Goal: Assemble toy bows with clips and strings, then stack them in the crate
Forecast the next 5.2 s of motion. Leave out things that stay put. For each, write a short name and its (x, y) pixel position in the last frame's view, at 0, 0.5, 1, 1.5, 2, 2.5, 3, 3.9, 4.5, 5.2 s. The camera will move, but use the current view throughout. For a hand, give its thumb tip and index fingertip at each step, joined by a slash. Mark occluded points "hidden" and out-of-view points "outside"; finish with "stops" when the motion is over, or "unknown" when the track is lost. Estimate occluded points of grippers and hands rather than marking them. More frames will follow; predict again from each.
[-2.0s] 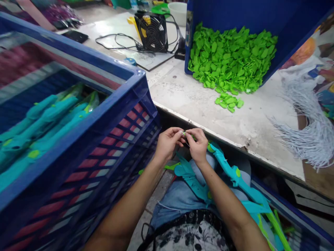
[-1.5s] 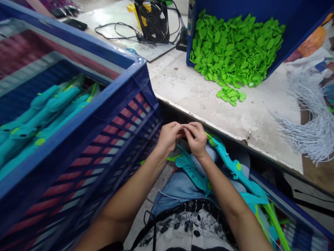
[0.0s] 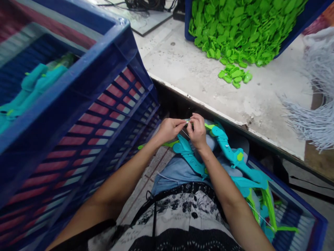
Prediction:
teal and green toy bow: (239, 158) (234, 161) (227, 168) stops
teal and green toy bow: (202, 170) (202, 170) (208, 165) (206, 196) (207, 194) (207, 194) (200, 198) (201, 194) (200, 196) (207, 192)
white bow string: (186, 132) (184, 129) (190, 149) (190, 149) (190, 149) (190, 149) (190, 149) (190, 149) (190, 149) hidden
white bow string: (168, 178) (168, 178) (167, 185) (145, 220) (147, 197) (150, 193) (159, 194) (177, 166) (188, 192) (204, 198)
left hand: (185, 124)/(188, 124) (157, 162)/(155, 167) (167, 174)/(167, 176) (139, 161)/(144, 155) (141, 136)/(141, 138) (145, 136)/(145, 138) (146, 131)/(149, 126) (161, 123)/(164, 123) (155, 109)/(153, 110) (165, 113)/(163, 116)
right hand: (190, 122)/(187, 124) (187, 123)/(186, 125) (161, 145)/(156, 137) (162, 150)/(159, 139) (166, 153)/(164, 140) (166, 152)/(164, 140) (165, 149)/(163, 139) (204, 61)/(200, 66) (165, 119)/(163, 123) (169, 116)/(160, 115)

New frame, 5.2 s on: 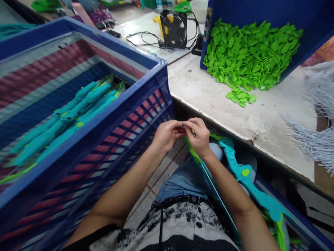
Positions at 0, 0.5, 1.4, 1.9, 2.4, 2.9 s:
teal and green toy bow: (244, 174) (244, 174) (244, 174) (238, 171) (236, 172) (243, 184)
teal and green toy bow: (215, 192) (220, 199) (220, 200) (220, 198) (218, 191) (224, 191)
white bow string: hidden hidden hidden (225, 184) (236, 154) (227, 193)
white bow string: (213, 191) (211, 187) (209, 190) (193, 200) (205, 216) (214, 205)
left hand: (183, 123)/(181, 125) (190, 129)/(187, 130) (186, 133)/(187, 136) (162, 145)/(153, 132) (155, 154)/(150, 142) (179, 145)/(176, 128)
right hand: (186, 126)/(179, 124) (191, 127)/(188, 131) (191, 130)/(188, 134) (234, 173)/(236, 162) (234, 169)/(226, 162) (235, 227)/(233, 203)

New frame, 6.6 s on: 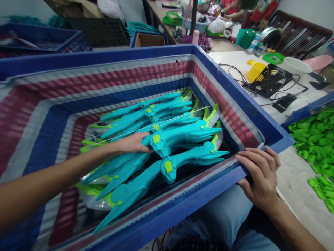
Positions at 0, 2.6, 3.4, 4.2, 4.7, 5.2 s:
right hand: (237, 179)/(235, 156) outside unknown

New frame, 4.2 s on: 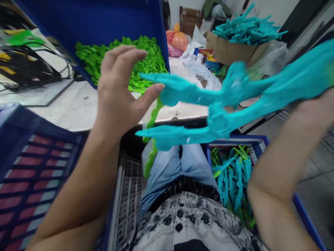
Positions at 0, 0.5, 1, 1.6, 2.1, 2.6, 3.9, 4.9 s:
teal and green toy bow: (211, 148) (179, 143) (169, 147) (180, 143) (182, 144) (182, 145) (175, 140) (172, 138)
teal and green toy bow: (203, 165) (173, 165) (170, 176) stops
left hand: (167, 88)/(149, 61) (180, 149)/(175, 140) (200, 135)/(196, 127) (213, 135)/(210, 134) (215, 140)/(209, 139) (212, 143)/(208, 142) (135, 157)/(137, 150) (171, 140)/(170, 134)

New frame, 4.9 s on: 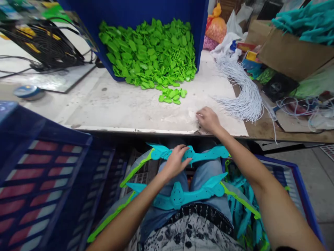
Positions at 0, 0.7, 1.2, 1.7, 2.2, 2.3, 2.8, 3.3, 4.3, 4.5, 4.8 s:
teal and green toy bow: (190, 155) (194, 157) (194, 159) (195, 158) (195, 158) (196, 158) (196, 158) (197, 158) (198, 158) (200, 157) (201, 156)
green plastic clip: (198, 116) (198, 156) (196, 160) (196, 158) (195, 160) (196, 160) (196, 160) (197, 162) (198, 154) hidden hidden
green plastic clip: hidden (181, 106) (181, 106) (181, 106) (181, 106) (181, 106) (181, 106) (181, 106) (194, 128) (213, 158) (203, 161)
left hand: (189, 158)/(189, 149) (193, 153)/(195, 151) (196, 155)/(194, 155) (200, 154)/(195, 155) (200, 156)/(197, 155) (200, 156)/(198, 154) (200, 157)/(200, 152) (198, 157)/(199, 154) (191, 164)/(199, 153) (195, 160)/(199, 153) (200, 156)/(198, 156)
right hand: (197, 115)/(196, 116) (196, 148)/(193, 148) (195, 155)/(192, 154) (196, 156)/(195, 149) (193, 159)/(193, 148) (193, 160)/(193, 149) (194, 161)/(194, 147) (193, 161)/(195, 147) (191, 130)/(193, 125) (208, 161)/(211, 153) (201, 162)/(203, 161)

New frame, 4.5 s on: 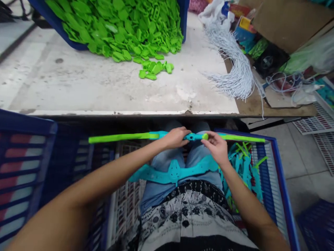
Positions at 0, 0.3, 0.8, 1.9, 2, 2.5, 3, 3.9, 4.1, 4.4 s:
teal and green toy bow: (174, 172) (174, 172) (174, 172) (174, 172) (176, 174) (176, 172) (198, 162) (195, 163) (196, 163) (197, 170)
green plastic clip: (205, 137) (195, 140) (193, 142) (186, 137) stops
green plastic clip: (170, 68) (170, 68) (170, 68) (170, 68) (170, 67) (192, 82) (203, 168) (197, 167) (197, 169) hidden
left hand: (187, 141)/(191, 134) (192, 136)/(190, 136) (196, 141)/(189, 136) (185, 151)/(190, 141) (184, 163)/(185, 154) (171, 181)/(178, 163) (198, 161)/(192, 164) (200, 166)/(191, 164) (199, 167)/(191, 163) (194, 174)/(196, 163)
right hand: (200, 139)/(203, 132) (193, 142)/(195, 140) (192, 140)/(200, 133) (175, 81)/(176, 81) (169, 71)/(173, 71) (190, 85)/(192, 87) (203, 171)/(203, 169) (197, 172)/(195, 168) (194, 171)/(194, 170) (198, 185)/(196, 184)

